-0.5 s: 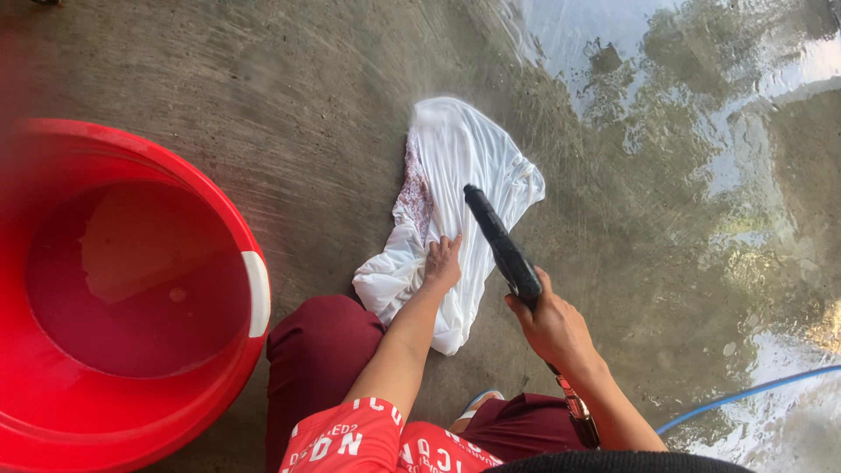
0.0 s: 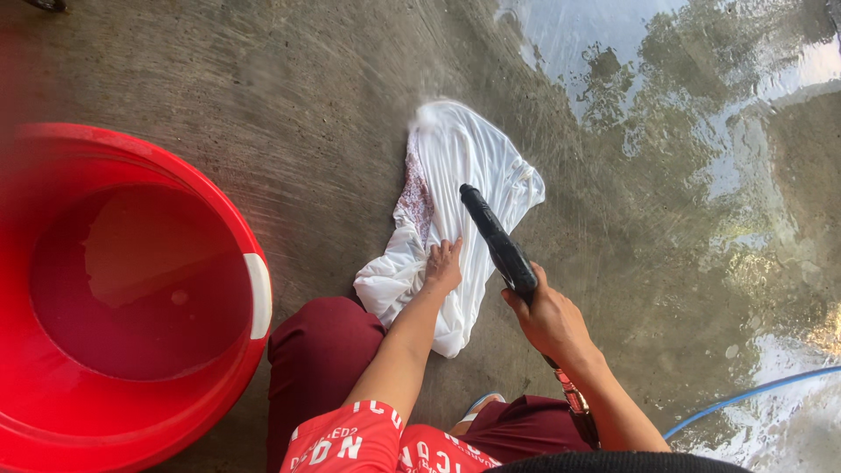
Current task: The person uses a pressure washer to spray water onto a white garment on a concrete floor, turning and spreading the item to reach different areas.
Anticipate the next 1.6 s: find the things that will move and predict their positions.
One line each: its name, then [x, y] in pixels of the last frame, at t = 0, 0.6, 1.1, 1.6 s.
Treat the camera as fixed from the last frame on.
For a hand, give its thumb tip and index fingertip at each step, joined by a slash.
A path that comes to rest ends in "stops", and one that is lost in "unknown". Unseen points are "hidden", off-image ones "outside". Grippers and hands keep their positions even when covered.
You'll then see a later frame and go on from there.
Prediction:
black pressure washer spray gun: [506, 256] [507, 293] [510, 315] [507, 318]
left hand: [452, 266]/[460, 240] [454, 269]/[459, 245] [455, 289]/[458, 260] [454, 292]/[457, 262]
right hand: [506, 294]/[525, 272] [511, 326]/[524, 306] [516, 352]/[528, 330] [513, 359]/[528, 336]

